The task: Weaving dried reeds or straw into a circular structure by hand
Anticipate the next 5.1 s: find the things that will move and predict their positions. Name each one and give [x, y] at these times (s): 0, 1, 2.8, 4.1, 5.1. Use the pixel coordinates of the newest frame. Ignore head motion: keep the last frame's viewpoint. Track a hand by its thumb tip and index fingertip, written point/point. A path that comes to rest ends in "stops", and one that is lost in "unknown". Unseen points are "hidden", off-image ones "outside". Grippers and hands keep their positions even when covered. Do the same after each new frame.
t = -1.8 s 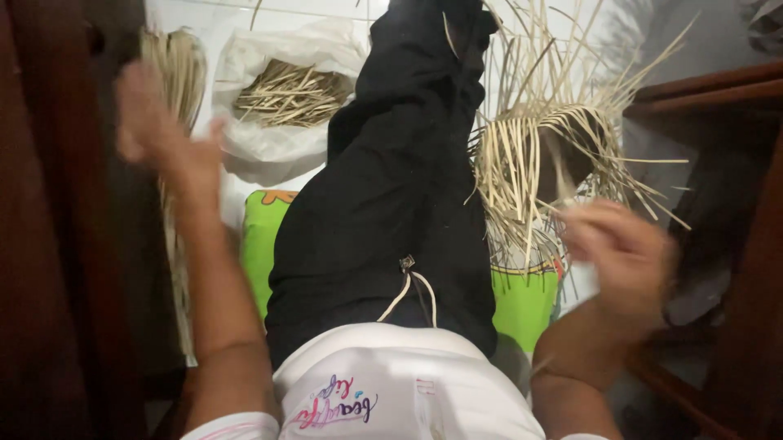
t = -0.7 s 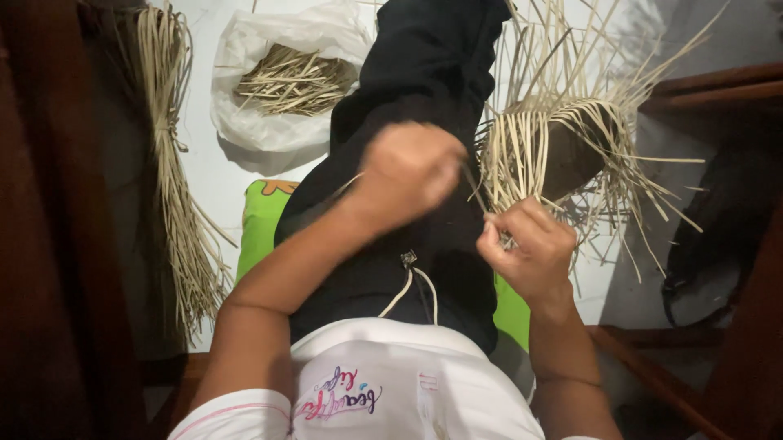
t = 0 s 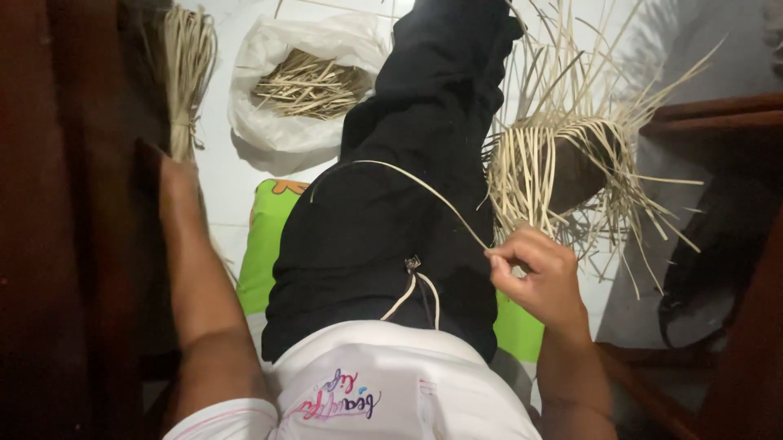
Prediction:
tied bundle of dried reeds: [182, 149] [169, 120] [212, 113] stops
single long reed strip: [410, 176] [399, 152] [601, 185] [597, 188] [579, 152]
left hand: [187, 162]/[149, 144] [171, 110]/[146, 91] [369, 114]/[368, 115] [568, 230]/[559, 255] [558, 156]/[555, 152]
right hand: [498, 252]/[491, 261] [478, 232]/[470, 230] unknown

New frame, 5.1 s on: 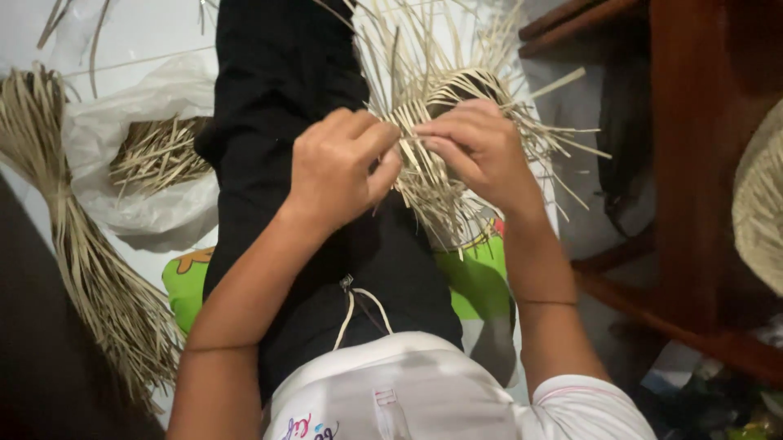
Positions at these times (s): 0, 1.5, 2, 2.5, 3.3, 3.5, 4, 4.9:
single long reed strip: [414, 132] [441, 94] hidden hidden hidden hidden hidden hidden
partly woven round reed basket: [453, 132] [441, 127] [445, 118] stops
left hand: [393, 144]/[390, 142] [380, 110]/[381, 110] [380, 109]/[380, 111] [377, 110]/[378, 110] [378, 112]/[386, 104] [377, 107]/[387, 102] [382, 101]/[388, 101] [391, 100]/[393, 102]
right hand: [428, 143]/[420, 127] [441, 89]/[445, 81] [502, 47]/[514, 32] [415, 119]/[420, 96] [383, 101]/[387, 101] [392, 107]/[381, 106] [384, 103]/[384, 103] [400, 101]/[391, 98]

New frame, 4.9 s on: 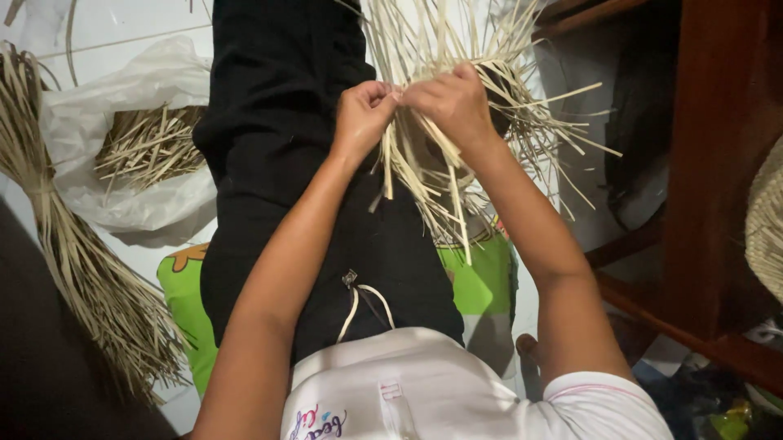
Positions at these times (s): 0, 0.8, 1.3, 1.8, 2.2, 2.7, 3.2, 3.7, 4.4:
partly woven round reed basket: [453, 122] [460, 120] [464, 119] [468, 114] [467, 113] [464, 117] [464, 120] [465, 122] [469, 123]
left hand: [396, 96]/[399, 98] [405, 96]/[407, 100] [409, 93]/[411, 96] [417, 90]/[414, 99] [423, 84]/[424, 82] [426, 80]/[407, 91] [418, 87]/[402, 99] [418, 88]/[398, 97] [406, 69]/[391, 102]
right hand: [408, 100]/[399, 99] [418, 69]/[418, 67] [421, 64]/[420, 70] [422, 73]/[426, 74] [439, 90]/[441, 90] [439, 108]/[438, 127] [507, 170]/[504, 181] [512, 174]/[503, 187] [467, 102]/[455, 97]

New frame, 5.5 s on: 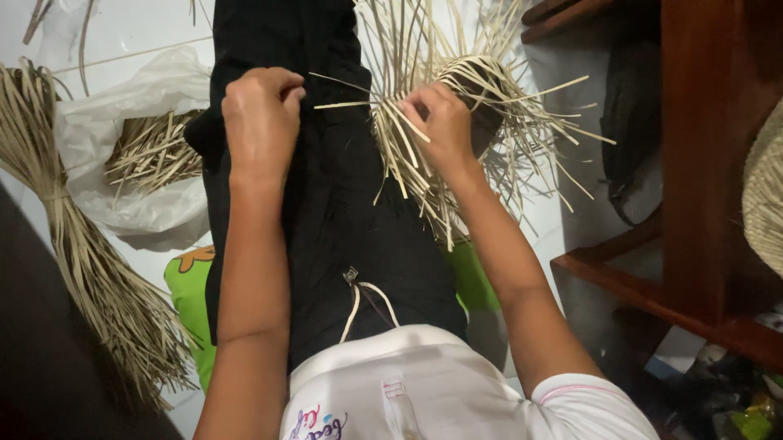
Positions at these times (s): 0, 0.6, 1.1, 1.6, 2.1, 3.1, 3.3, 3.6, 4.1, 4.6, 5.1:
left hand: [302, 95]/[305, 83] [382, 98]/[386, 94] [386, 92]/[381, 94] [379, 97]/[380, 96] [382, 96]/[382, 97] [379, 97]/[388, 88] [381, 95]/[387, 90] [385, 91]/[391, 91] [391, 90]/[392, 92] [395, 89]/[390, 97] [397, 79]/[386, 85]
right hand: [404, 104]/[408, 108] [406, 90]/[416, 94] [434, 64]/[444, 63] [396, 92]/[401, 83] [387, 96]/[390, 88] [390, 72]/[384, 78] [386, 84]/[392, 77] [399, 87]/[389, 87] [396, 91]/[400, 90] [407, 45]/[414, 45] [412, 101]/[415, 117]

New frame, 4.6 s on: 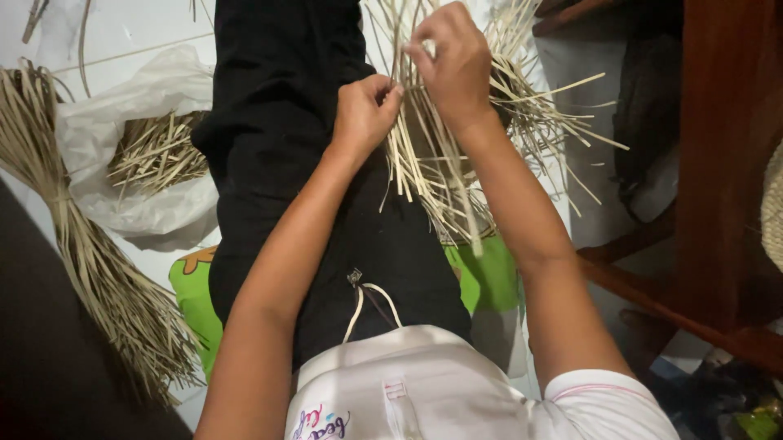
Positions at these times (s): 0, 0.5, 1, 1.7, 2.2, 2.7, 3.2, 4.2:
left hand: [399, 88]/[394, 96] [400, 79]/[390, 85] [405, 84]/[390, 97] [400, 90]/[393, 97] [404, 91]/[390, 99] [397, 89]/[385, 81] [427, 88]/[419, 103] [433, 73]/[408, 54]
right hand: [411, 45]/[418, 45] [416, 102]/[419, 118] [430, 140]/[430, 149] [462, 150]/[461, 161] [433, 131]/[420, 126] [222, 82]/[206, 62] [462, 82]/[461, 75] [439, 78]/[444, 82]

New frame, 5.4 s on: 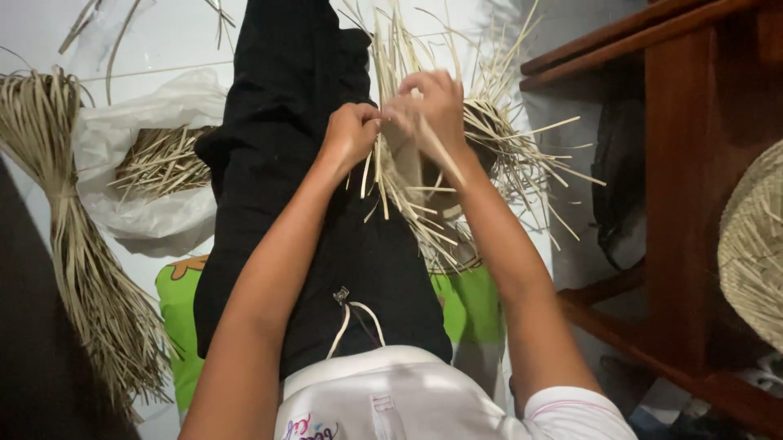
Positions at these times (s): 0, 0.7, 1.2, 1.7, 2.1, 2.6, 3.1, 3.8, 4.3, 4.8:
left hand: [379, 122]/[382, 126] [382, 125]/[388, 127] [386, 121]/[395, 115] [388, 117]/[388, 128] [385, 123]/[392, 116] [387, 121]/[382, 128] [393, 126]/[383, 134] [398, 126]/[384, 129] [399, 120]/[398, 123] [404, 117]/[386, 132]
right hand: [387, 111]/[393, 100] [387, 113]/[392, 113] [394, 114]/[392, 116] [390, 138]/[392, 133] [392, 109]/[399, 100] [387, 133]/[391, 140] [394, 133]/[397, 125] [397, 108]/[401, 105] [396, 117]/[406, 113] [405, 138]/[414, 134]

